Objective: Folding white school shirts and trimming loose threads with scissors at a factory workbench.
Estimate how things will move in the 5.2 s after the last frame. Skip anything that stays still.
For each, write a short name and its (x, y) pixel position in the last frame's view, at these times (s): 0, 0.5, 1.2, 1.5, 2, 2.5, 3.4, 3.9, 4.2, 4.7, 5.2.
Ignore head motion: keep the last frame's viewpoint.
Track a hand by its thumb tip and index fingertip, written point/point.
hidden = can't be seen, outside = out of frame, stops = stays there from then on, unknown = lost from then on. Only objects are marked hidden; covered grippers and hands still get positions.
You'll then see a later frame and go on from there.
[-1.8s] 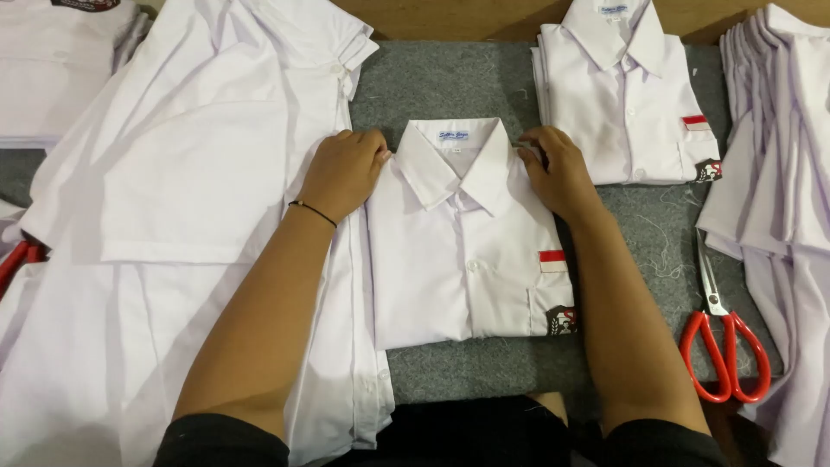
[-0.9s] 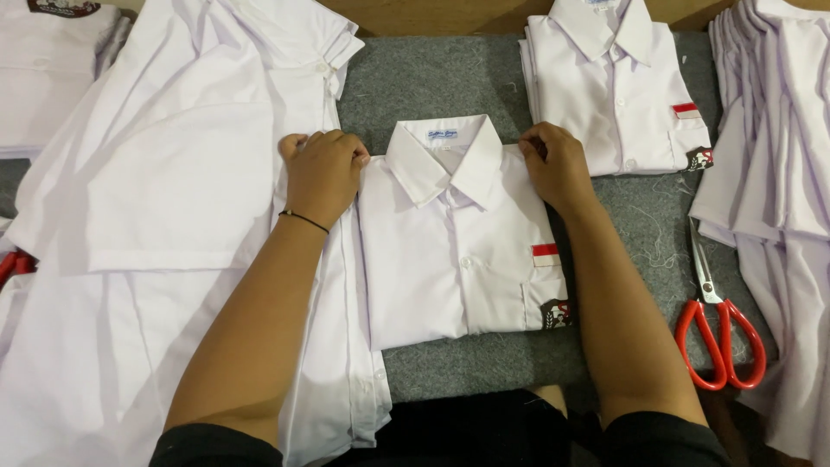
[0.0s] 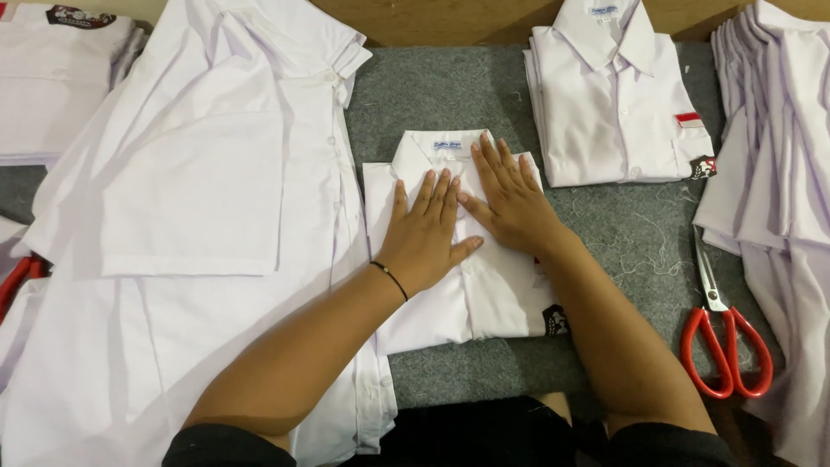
red-handled scissors: (717, 313) (717, 313) (717, 313) (717, 313) (717, 313) (717, 313) (713, 311) (741, 326) (637, 243) (518, 168) (504, 169)
left hand: (481, 240)/(454, 185) (480, 237)/(457, 182) (440, 148)/(438, 144) (435, 132)/(430, 136) (439, 144)/(436, 141) (433, 126)/(428, 131) (432, 136)/(431, 143) (426, 129)/(430, 134) (428, 138)/(432, 144) stops
right hand: (457, 198)/(472, 151) (464, 202)/(454, 163) (467, 195)/(462, 160) (468, 192)/(463, 159) (467, 193)/(464, 160) (466, 193)/(463, 161) (707, 346)/(741, 342) (710, 358)/(737, 345) (607, 269)/(646, 241) (516, 195)/(550, 174) (503, 194)/(537, 180)

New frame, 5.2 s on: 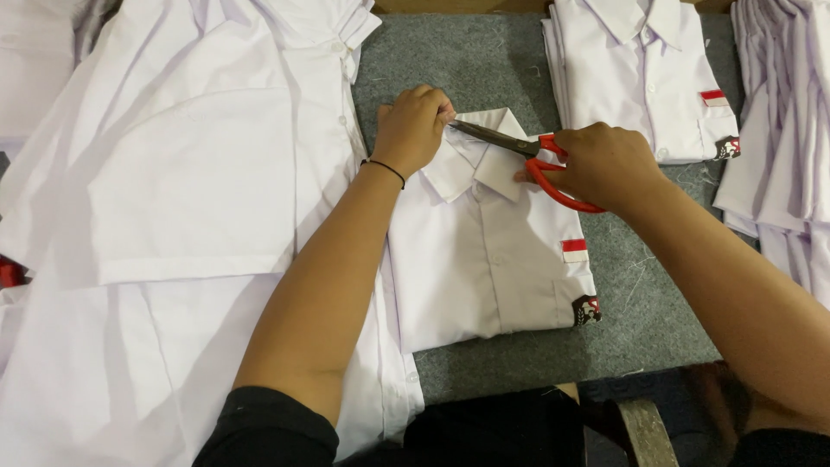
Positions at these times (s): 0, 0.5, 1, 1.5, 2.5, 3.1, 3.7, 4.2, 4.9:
red-handled scissors: (536, 154) (535, 155) (536, 155) (649, 211) (684, 264) stops
left hand: (449, 114)/(448, 121) (439, 112)/(446, 123) (437, 109)/(442, 120) (421, 77)/(416, 99) (421, 98)/(431, 75) (471, 139)/(487, 137) (469, 138)/(486, 144) stops
right hand: (532, 181)/(566, 164) (517, 177)/(568, 173) (525, 174)/(572, 171) (627, 221)/(687, 246) (605, 287)/(604, 269) (561, 284)/(565, 276) (558, 284)/(559, 269) (581, 263)/(584, 267) (604, 271)/(612, 274)

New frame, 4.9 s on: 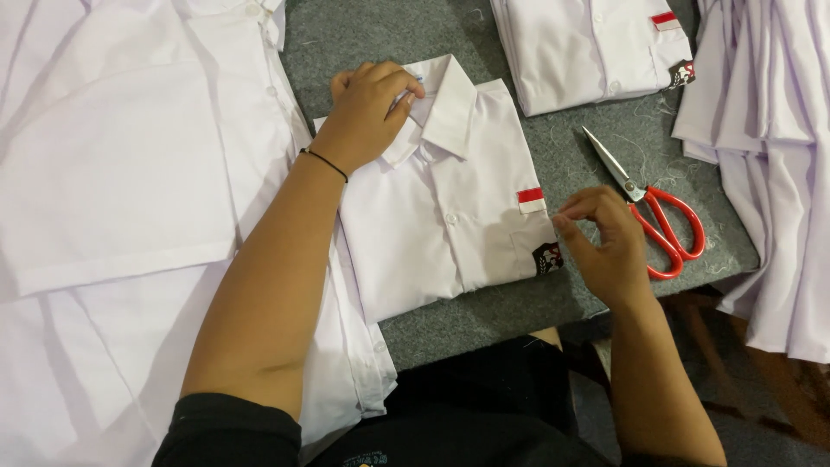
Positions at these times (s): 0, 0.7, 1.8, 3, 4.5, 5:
left hand: (405, 99)/(421, 104) (414, 103)/(418, 107) (410, 104)/(412, 108) (437, 119)/(443, 112) (454, 223)/(449, 223) (455, 222)/(450, 224)
right hand: (556, 218)/(563, 221) (451, 229)/(449, 219) (453, 221)/(460, 223) (461, 225)/(465, 226) (498, 182)/(485, 190) (500, 183)/(492, 189)

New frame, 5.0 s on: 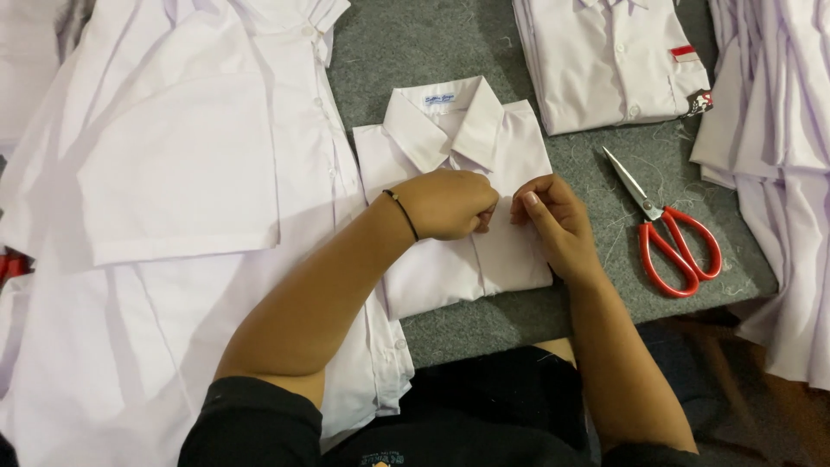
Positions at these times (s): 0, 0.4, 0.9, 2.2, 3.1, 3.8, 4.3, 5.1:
red-handled scissors: (660, 221) (660, 221) (660, 221) (630, 266) (571, 268) (584, 260) (577, 264) (573, 264)
right hand: (527, 193)/(519, 198) (525, 194)/(516, 200) (609, 207)/(613, 204) (613, 277)/(628, 276) (566, 296)/(586, 260) (581, 286)/(604, 247) (571, 294)/(595, 251) (573, 283)/(591, 256)

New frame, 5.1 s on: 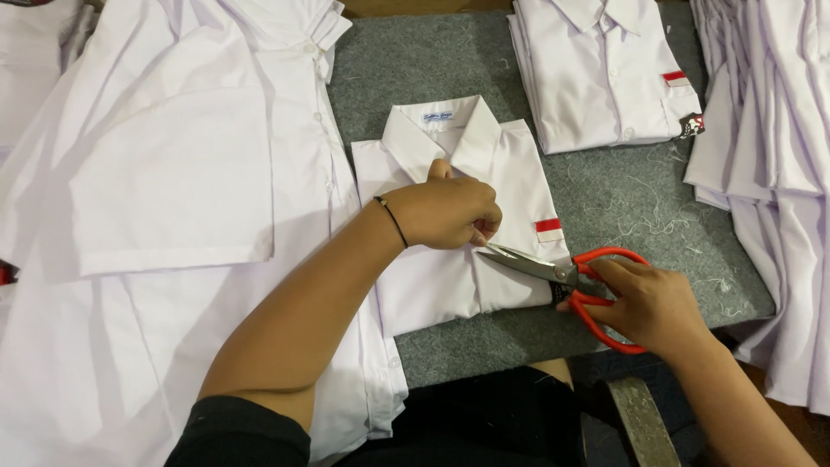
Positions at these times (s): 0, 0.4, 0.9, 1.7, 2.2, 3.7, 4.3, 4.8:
red-handled scissors: (572, 280) (569, 280) (567, 278) (576, 275) (624, 244) (644, 326) (638, 386) (627, 353)
left hand: (474, 241)/(474, 245) (477, 238)/(475, 242) (477, 236)/(474, 241) (485, 213)/(482, 222) (477, 251)/(469, 234) (510, 321)/(501, 328) (490, 322)/(502, 329) (492, 328)/(501, 330)
right hand: (572, 299)/(589, 272) (573, 298)/(586, 269) (569, 302)/(583, 273) (576, 298)/(594, 275) (617, 261)/(644, 265) (631, 349)/(648, 331) (640, 385)/(631, 415) (631, 382)/(640, 343)

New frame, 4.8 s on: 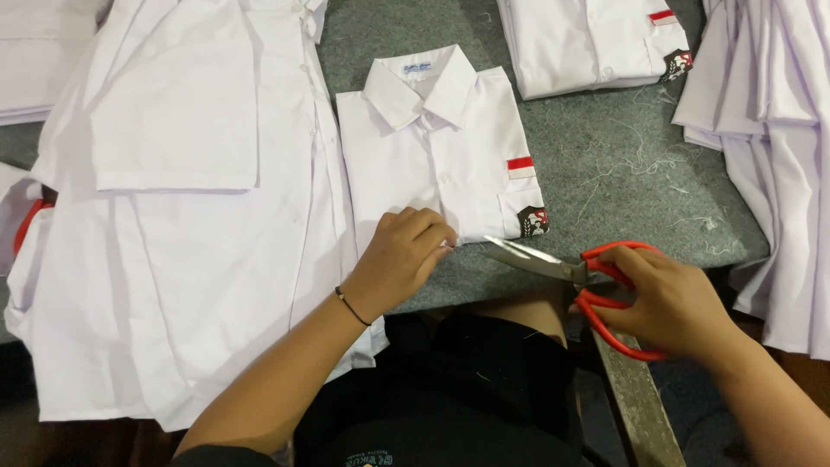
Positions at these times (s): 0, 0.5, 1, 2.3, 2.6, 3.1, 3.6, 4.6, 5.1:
red-handled scissors: (584, 278) (578, 273) (561, 265) (559, 252) (558, 253) (559, 252) (560, 254) (562, 247) (555, 246)
right hand: (586, 304)/(597, 268) (578, 299)/(594, 258) (554, 282)/(582, 256) (559, 261)/(582, 245) (560, 258)/(585, 251) (558, 255)/(587, 252) (559, 261)/(592, 257) (561, 255)/(587, 241) (558, 247)/(587, 244)

